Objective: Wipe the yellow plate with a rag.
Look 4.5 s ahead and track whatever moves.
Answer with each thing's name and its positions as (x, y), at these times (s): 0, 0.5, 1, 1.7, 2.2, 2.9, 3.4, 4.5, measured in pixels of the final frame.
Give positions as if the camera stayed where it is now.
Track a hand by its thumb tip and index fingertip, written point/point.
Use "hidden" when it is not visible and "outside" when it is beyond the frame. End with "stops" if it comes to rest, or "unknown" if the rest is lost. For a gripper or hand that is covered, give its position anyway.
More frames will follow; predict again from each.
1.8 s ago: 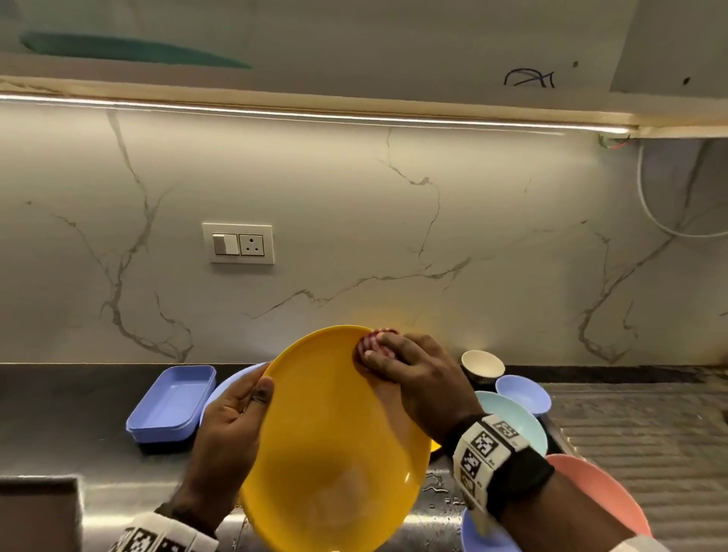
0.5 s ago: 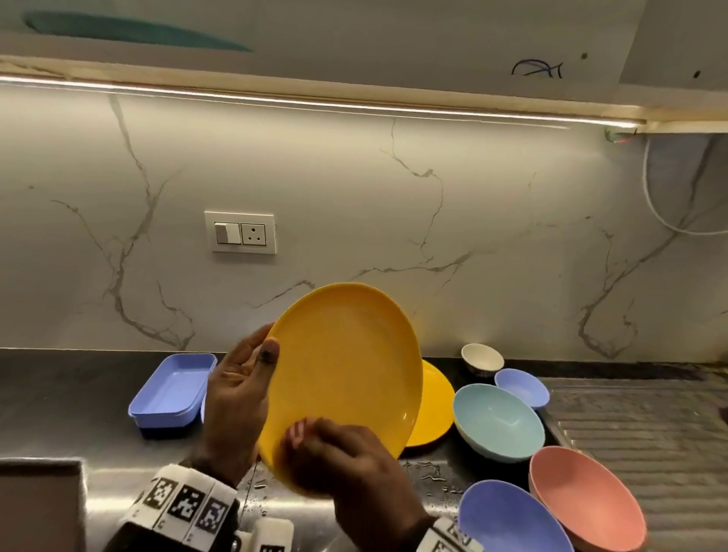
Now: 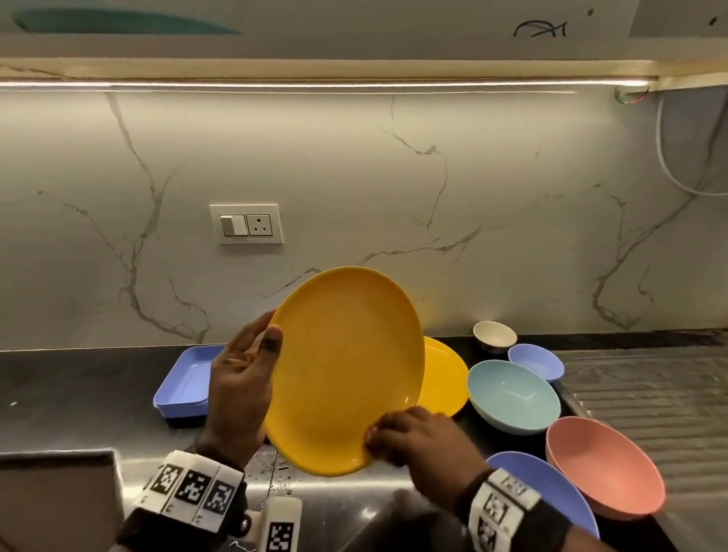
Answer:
yellow plate: (345, 370) (348, 369) (360, 371) (347, 418) (340, 383) (367, 395) (320, 369) (344, 387)
red checked rag: (380, 438) (382, 415) (321, 438) (342, 309) (410, 395) (317, 342) (376, 433) (474, 362)
left hand: (271, 334)/(277, 309) (272, 336)/(282, 311) (296, 337)/(296, 322) (306, 355)/(309, 331) (279, 351)/(282, 324) (293, 344)/(302, 323) (277, 344)/(270, 316) (284, 397)/(278, 347)
right hand: (380, 454)/(361, 441) (384, 419)/(370, 402) (322, 454)/(307, 409) (356, 334)/(332, 302) (417, 377)/(426, 351) (325, 350)/(315, 305) (366, 411)/(357, 396) (459, 340)/(476, 323)

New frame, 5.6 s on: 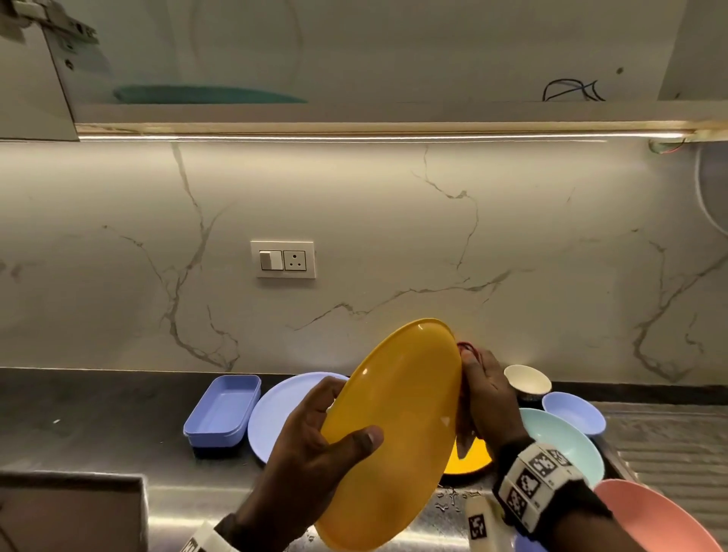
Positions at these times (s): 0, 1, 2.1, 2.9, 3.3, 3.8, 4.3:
yellow plate: (391, 432) (354, 368) (382, 411) (360, 419) (365, 448) (374, 434) (379, 432)
red checked rag: (465, 398) (382, 511) (335, 429) (445, 483) (469, 368) (332, 426) (416, 350)
left hand: (380, 435)/(365, 390) (318, 371)/(309, 338) (308, 383)/(369, 384) (279, 387)/(303, 375) (275, 405)/(300, 392) (302, 399)/(340, 396) (293, 390)/(314, 383)
right hand: (471, 350)/(452, 347) (365, 471)/(359, 471) (342, 473)/(325, 437) (440, 494)/(429, 485) (463, 377)/(463, 334) (352, 458)/(334, 412) (436, 368)/(420, 333)

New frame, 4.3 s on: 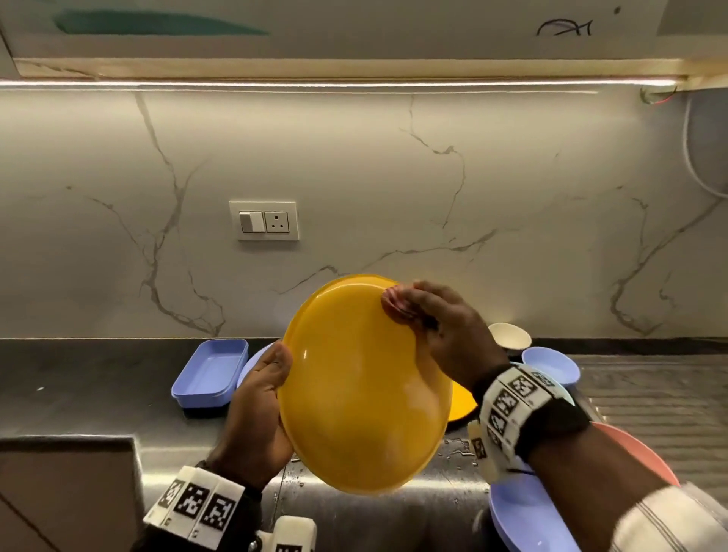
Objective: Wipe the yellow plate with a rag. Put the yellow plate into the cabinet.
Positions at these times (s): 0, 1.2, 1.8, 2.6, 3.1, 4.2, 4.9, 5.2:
yellow plate: (364, 384) (331, 359) (322, 382) (369, 268) outside outside (156, 8) (156, 8)
red checked rag: (400, 305) (371, 440) (403, 495) hidden hidden hidden hidden (374, 476)
left hand: (277, 346)/(298, 339) (260, 350)/(284, 333) (245, 359)/(271, 347) (238, 242)/(263, 237) outside outside outside (263, 240)/(257, 205)
right hand: (420, 322)/(405, 289) (373, 450)/(369, 400) (420, 508)/(398, 476) (467, 265)/(462, 215) outside (199, 11)/outside (201, 36)/outside (297, 252)/(305, 212)

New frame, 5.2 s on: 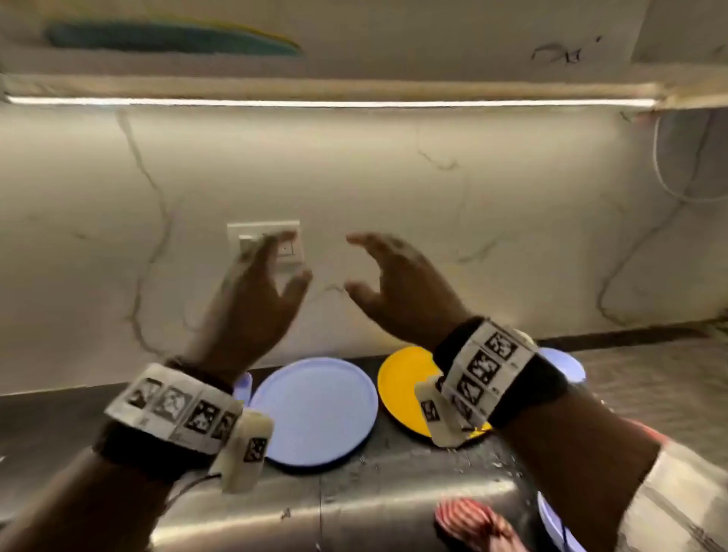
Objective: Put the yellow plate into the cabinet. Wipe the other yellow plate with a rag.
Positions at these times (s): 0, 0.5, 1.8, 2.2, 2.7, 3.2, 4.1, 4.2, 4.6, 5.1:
yellow plate: (415, 389) (415, 389) (459, 416) (461, 410) (434, 406) (446, 389) (677, 334) (659, 329) (596, 360) (623, 390)
red checked rag: (478, 524) (459, 515) (536, 473) (550, 476) (563, 437) (574, 432) (705, 432) (713, 418) (687, 337) (630, 310)
left hand: (306, 272)/(295, 235) (420, 454)/(410, 425) (414, 463)/(412, 473) (418, 435)/(416, 441) (365, 408)/(369, 398) (390, 397)/(386, 376) (575, 346)/(596, 329) (560, 343)/(577, 325) (521, 356)/(513, 321) (548, 377)/(526, 326)
right hand: (349, 284)/(349, 239) (450, 528)/(447, 482) (518, 452)/(514, 425) (531, 455)/(527, 428) (542, 416)/(542, 390) (549, 410)/(548, 383) (673, 416)/(674, 387) (675, 403)/(684, 378) (649, 331)/(655, 302) (589, 328)/(586, 296)

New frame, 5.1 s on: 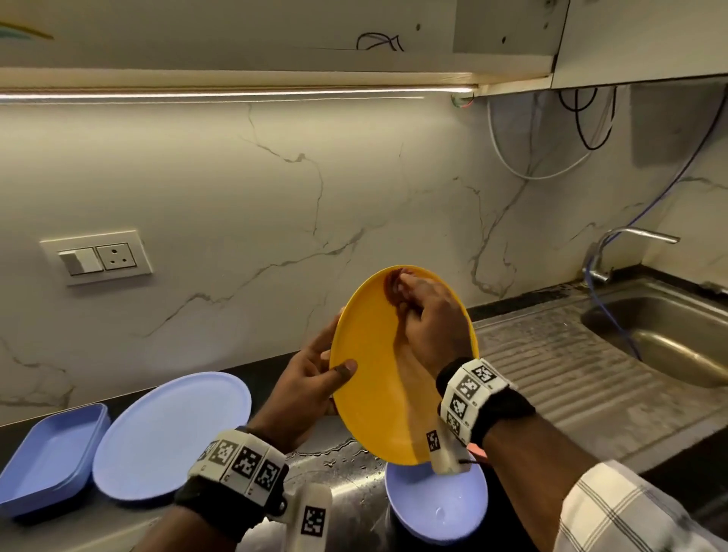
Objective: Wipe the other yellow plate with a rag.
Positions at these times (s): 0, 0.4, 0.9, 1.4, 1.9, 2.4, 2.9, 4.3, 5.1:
yellow plate: (398, 366) (397, 382) (391, 378) (391, 353) (394, 350) (377, 371) (370, 388) (363, 370) (339, 365)
red checked rag: (398, 290) (414, 286) (371, 325) (323, 383) (329, 393) (379, 304) (347, 414) (343, 455) (422, 392)
left hand: (351, 363)/(341, 314) (346, 365)/(342, 322) (342, 365)/(341, 332) (302, 339)/(335, 345) (309, 337)/(332, 328) (297, 324)/(319, 318) (288, 336)/(309, 351) (289, 324)/(299, 316) (251, 327)/(267, 318)
right hand: (406, 308)/(402, 277) (425, 291)/(421, 264) (378, 324)/(367, 292) (335, 392)/(313, 372) (328, 413)/(311, 404) (399, 318)/(381, 293) (351, 434)/(331, 427) (366, 474)/(334, 452) (437, 399)/(412, 392)

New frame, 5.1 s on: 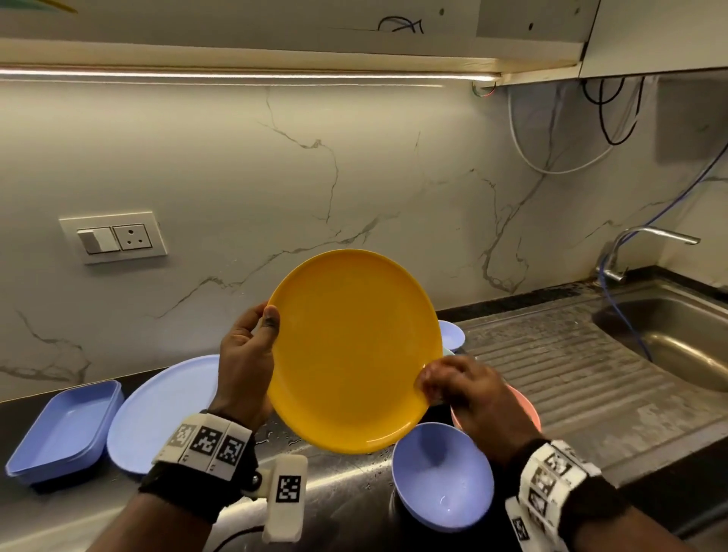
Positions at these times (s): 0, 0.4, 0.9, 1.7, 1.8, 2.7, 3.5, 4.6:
yellow plate: (353, 351) (361, 370) (327, 352) (345, 377) (344, 381) (338, 345) (296, 360) (298, 371)
red checked rag: (433, 381) (423, 303) (376, 439) (417, 338) (413, 329) (406, 349) (422, 325) (392, 347)
left hand: (268, 309)/(283, 302) (280, 316)/(290, 304) (251, 315)/(252, 301) (271, 351)/(281, 312) (277, 353)/(289, 313) (281, 343)/(276, 318) (251, 348)/(238, 320) (264, 369)/(261, 331)
right hand: (448, 389)/(423, 382) (431, 323)/(413, 300) (382, 450)/(360, 437) (428, 312)/(426, 291) (422, 305)/(417, 284) (387, 319)/(381, 298) (419, 317)/(423, 285) (390, 343)/(381, 310)

